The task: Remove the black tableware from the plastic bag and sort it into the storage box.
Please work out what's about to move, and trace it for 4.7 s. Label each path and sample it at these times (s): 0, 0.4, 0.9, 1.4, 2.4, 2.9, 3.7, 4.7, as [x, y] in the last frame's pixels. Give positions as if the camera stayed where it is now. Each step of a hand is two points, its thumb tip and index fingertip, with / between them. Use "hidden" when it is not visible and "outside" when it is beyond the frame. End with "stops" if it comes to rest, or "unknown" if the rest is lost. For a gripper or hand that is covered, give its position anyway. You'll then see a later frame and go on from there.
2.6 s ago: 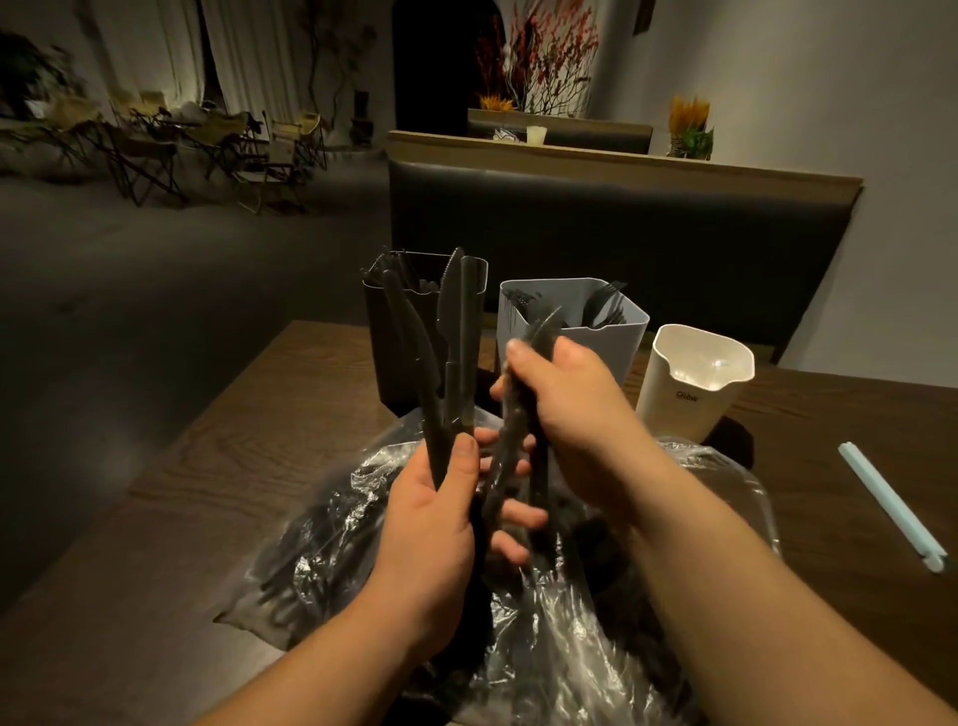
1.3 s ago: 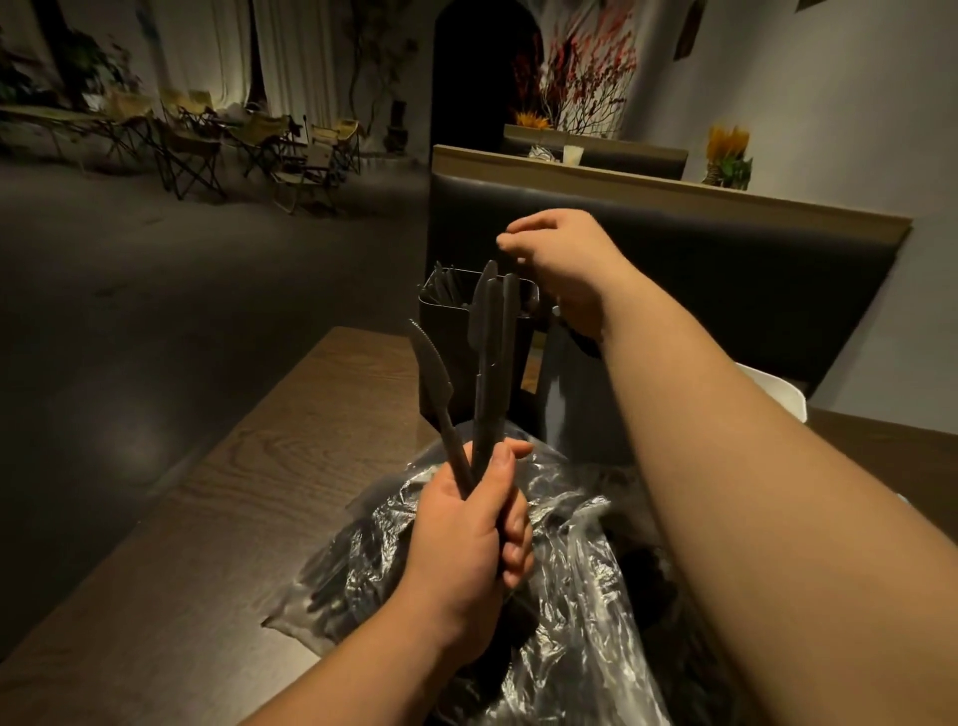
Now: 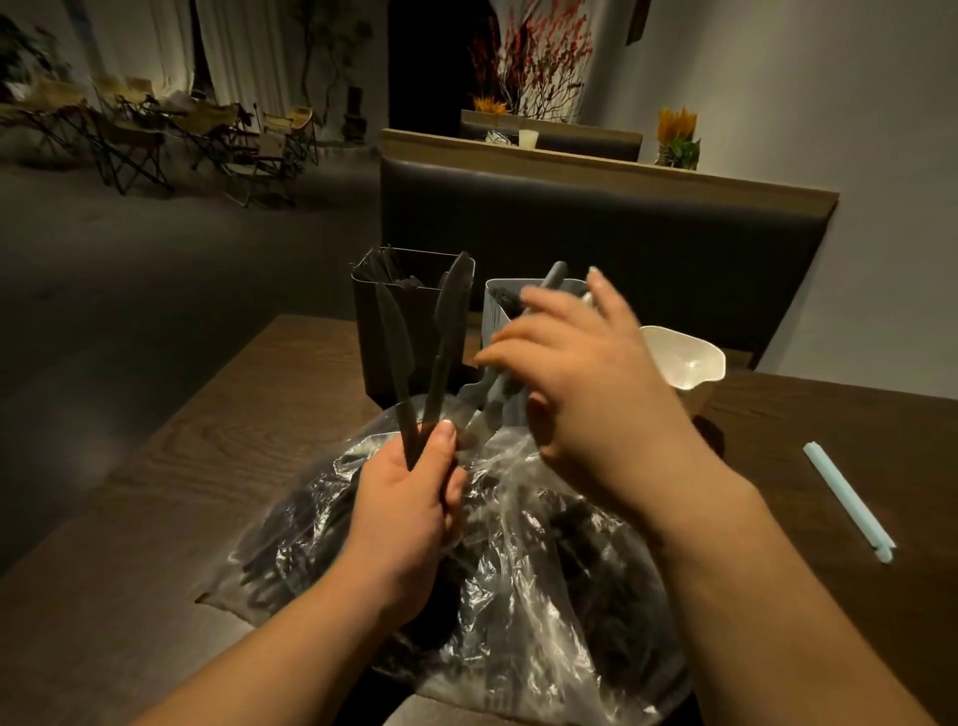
bunch of black plastic knives: [424, 412] [429, 405] [434, 410] [499, 405] [498, 388] [509, 401] [490, 251] [404, 264]
pair of black plastic knives: [512, 352] [504, 392] [544, 361] [505, 367] hidden hidden hidden hidden
left hand: [447, 423]/[471, 443] [449, 420]/[446, 490] [448, 416]/[468, 499] [472, 435]/[507, 506] [513, 461]/[508, 478] [530, 475]/[532, 455] [454, 420]/[443, 419] [453, 432]/[453, 434]
right hand: [522, 386]/[484, 342] [509, 376]/[486, 361] [537, 338]/[503, 336] [491, 347]/[471, 374] [455, 374]/[448, 385] [440, 368]/[472, 394] [505, 182]/[493, 187] [425, 261]/[436, 259]

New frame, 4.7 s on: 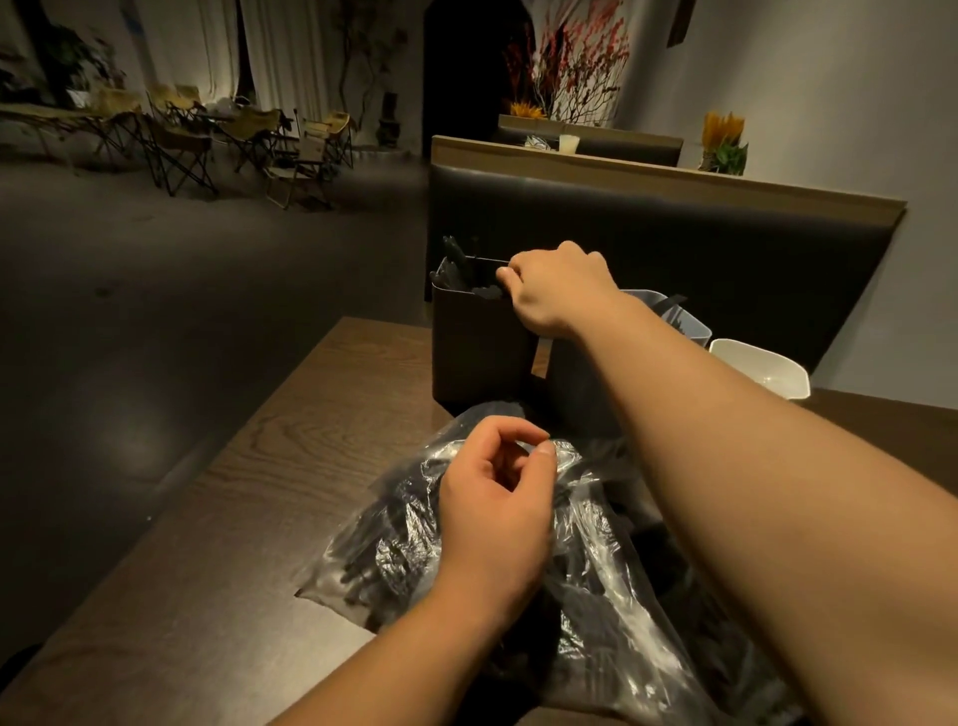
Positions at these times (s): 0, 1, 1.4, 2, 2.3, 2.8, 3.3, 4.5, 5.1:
clear plastic bag: [561, 576] [553, 536] [542, 528] [537, 596] [532, 595] [529, 551] [560, 529] [701, 605] [701, 605]
bundle of black plastic cutlery: hidden hidden hidden hidden hidden [544, 569] [616, 504] [714, 525] [708, 529]
left hand: [547, 444]/[553, 446] [584, 540]/[515, 544] [546, 560]/[517, 472] [536, 635]/[535, 473] [530, 657]/[526, 478] [547, 666]/[528, 485] [586, 575]/[580, 427] [656, 555]/[651, 492] [636, 491]/[641, 500]
right hand: [505, 270]/[512, 268] [645, 616]/[641, 466] [618, 585]/[574, 488] [567, 589]/[490, 517] [572, 600]/[492, 512] [560, 580]/[519, 549] [617, 537]/[601, 530] [638, 530]/[627, 522] [660, 520]/[635, 513]

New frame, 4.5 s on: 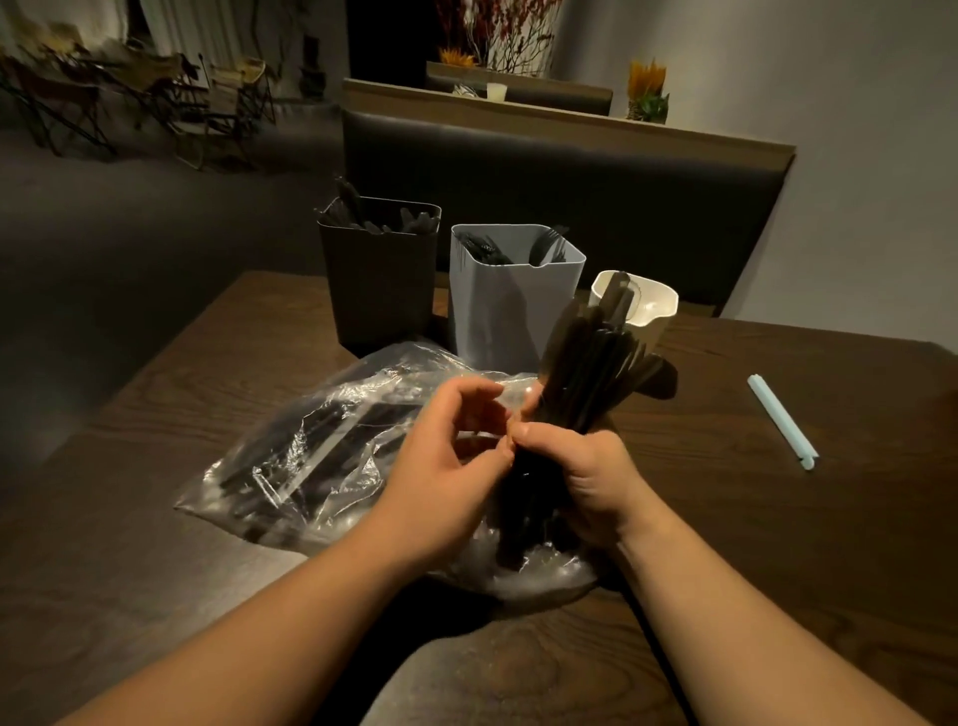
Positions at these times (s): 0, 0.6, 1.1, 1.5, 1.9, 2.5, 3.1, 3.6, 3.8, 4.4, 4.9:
bundle of black plastic cutlery: [566, 419] [559, 422] [579, 414] [617, 410] [632, 413] [614, 412] [576, 405] [597, 402] [623, 399] [668, 407] [668, 413]
small clear plastic spoon: hidden hidden [509, 333] [640, 249] [658, 278] hidden hidden hidden hidden hidden hidden
small clear plastic spoon: hidden hidden hidden hidden hidden hidden hidden [603, 262] [631, 206] [637, 283] hidden
left hand: [514, 448]/[511, 396] [500, 397]/[505, 404] [484, 323]/[493, 327] [626, 224]/[630, 203] [654, 257]/[662, 245] [643, 276]/[657, 271] [623, 234]/[648, 242] [660, 237]/[650, 247] [611, 132]/[621, 161] [650, 262]/[642, 252] [608, 274]/[621, 272]
right hand: [503, 430]/[494, 425] [519, 419]/[499, 415] [550, 382]/[555, 399] [592, 394]/[581, 407] [614, 385]/[594, 395] [589, 378]/[569, 385] [510, 400]/[526, 416] [556, 403]/[537, 445] [574, 391]/[584, 426] [640, 382]/[649, 407] [640, 380]/[648, 403]

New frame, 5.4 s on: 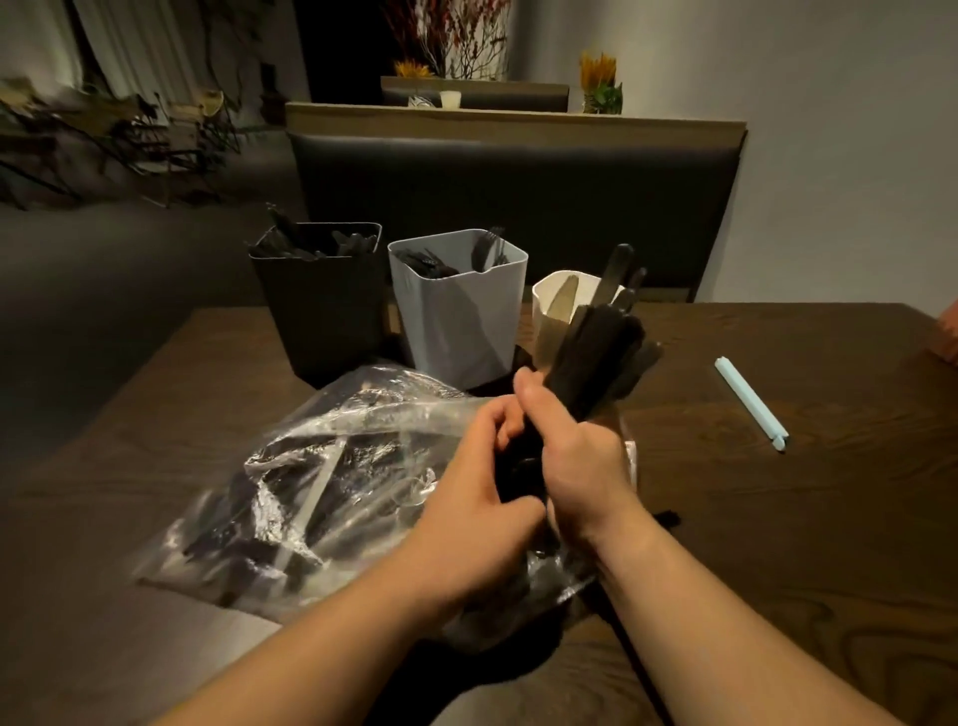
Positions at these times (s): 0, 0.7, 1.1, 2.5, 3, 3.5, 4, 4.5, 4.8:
bundle of black plastic cutlery: [561, 397] [504, 411] [419, 393] [353, 395] [317, 399] [314, 396] [344, 399] [335, 394] [328, 414]
black plastic fork: hidden hidden [476, 334] [467, 256] hidden hidden hidden hidden hidden
black plastic fork: hidden hidden hidden [400, 315] [374, 300] [380, 307] [479, 252] hidden hidden
left hand: [537, 510]/[551, 406] [522, 492]/[500, 397] [467, 411]/[474, 381] [389, 391]/[431, 403] [359, 385]/[385, 388] [340, 373]/[380, 363] [398, 406]/[403, 429] [374, 408]/[362, 452] [355, 421]/[375, 424]
right hand: [511, 375]/[514, 437] [439, 410]/[457, 419] [416, 341]/[408, 368] [466, 236]/[452, 220] [356, 380]/[334, 376] [375, 305]/[364, 297] [493, 242]/[490, 232] [383, 377]/[270, 280] [355, 381]/[324, 361]

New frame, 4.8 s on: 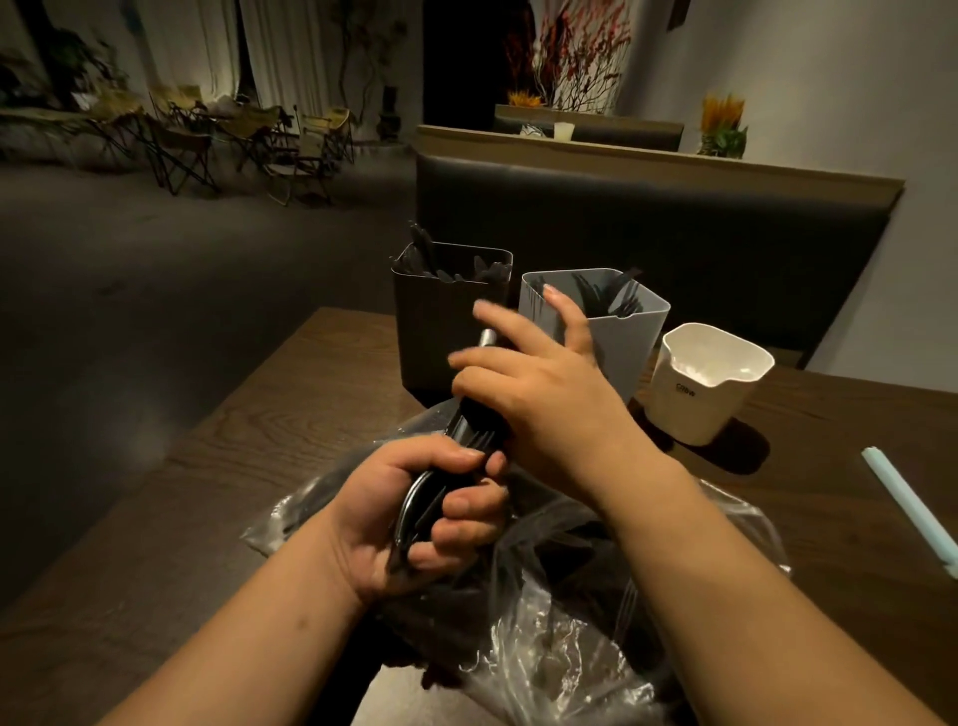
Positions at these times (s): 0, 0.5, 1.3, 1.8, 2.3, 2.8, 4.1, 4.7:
bundle of black plastic cutlery: [461, 446] [489, 360] [428, 416] [405, 416] [402, 412] [427, 422] [432, 419] [415, 422]
black plastic fork: hidden hidden hidden hidden hidden hidden [507, 452] [525, 378]
black plastic knife: hidden hidden hidden hidden hidden [465, 398] [506, 385] [573, 358]
left hand: [497, 463]/[516, 470] [436, 379]/[481, 436] [444, 380]/[483, 389] [420, 388]/[447, 388] [421, 391]/[429, 383] [464, 407]/[466, 390] [465, 409]/[466, 383] [444, 386]/[448, 385]
right hand: [484, 413]/[457, 387] [486, 397]/[509, 404] [455, 389]/[420, 465] [491, 459]/[491, 457] [495, 421]/[488, 425] [465, 423]/[440, 390] [479, 458]/[493, 442] [540, 395]/[538, 387]

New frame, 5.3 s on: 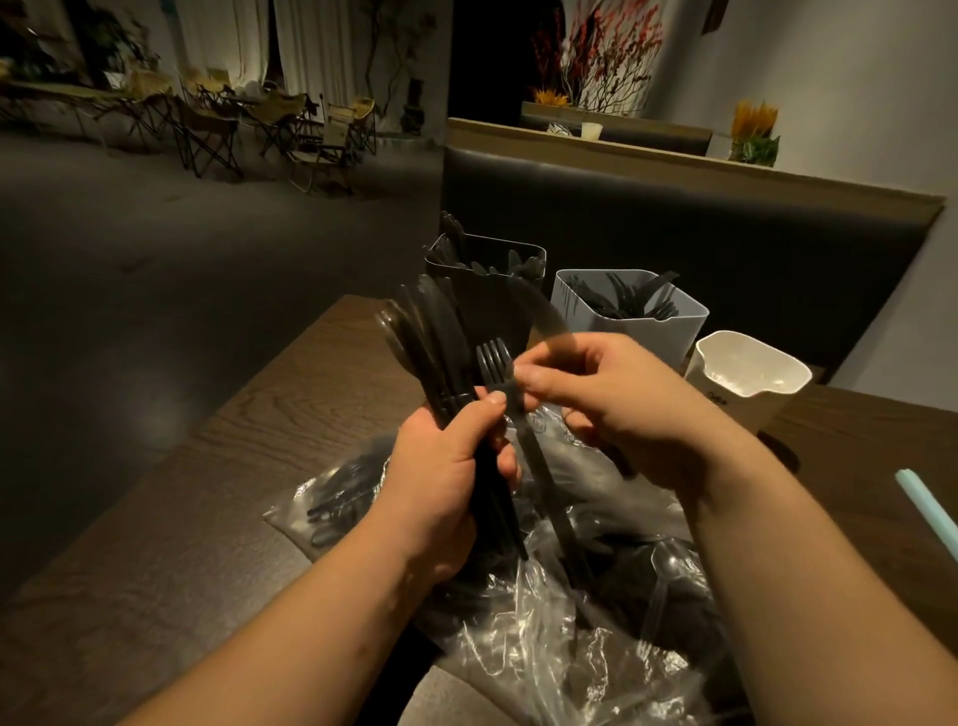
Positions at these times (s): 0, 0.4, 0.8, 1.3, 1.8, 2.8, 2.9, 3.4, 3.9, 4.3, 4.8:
bundle of black plastic cutlery: [464, 412] [486, 422] [479, 417] [471, 415] [476, 419] [466, 429] [461, 429] [466, 434] [465, 424] stops
black plastic fork: [531, 446] [630, 298] [670, 247] hidden hidden hidden hidden hidden hidden hidden hidden
black plastic knife: [569, 359] [768, 235] [780, 183] [630, 255] [563, 307] [593, 297] [593, 300] [712, 247] [570, 63] [508, 192] hidden
few black plastic knives: hidden hidden hidden hidden hidden [525, 385] [526, 385] [608, 309] [532, 132] [493, 222] hidden
left hand: [511, 393]/[523, 403] [515, 398]/[520, 406] [512, 393]/[519, 408] [507, 395]/[491, 382] [527, 419]/[496, 393] [511, 409]/[534, 394] [509, 411]/[528, 397] [492, 414]/[504, 412] [484, 409]/[499, 406] [486, 407]/[498, 405] [492, 399]/[509, 386]
right hand: [511, 379]/[508, 376] [686, 224]/[694, 218] [731, 181]/[779, 139] [587, 245]/[580, 249] [484, 336]/[485, 318] [544, 298]/[528, 304] [546, 300]/[527, 308] [673, 228]/[655, 218] [550, 64]/[545, 49] [483, 191]/[474, 179] [493, 219]/[500, 192]

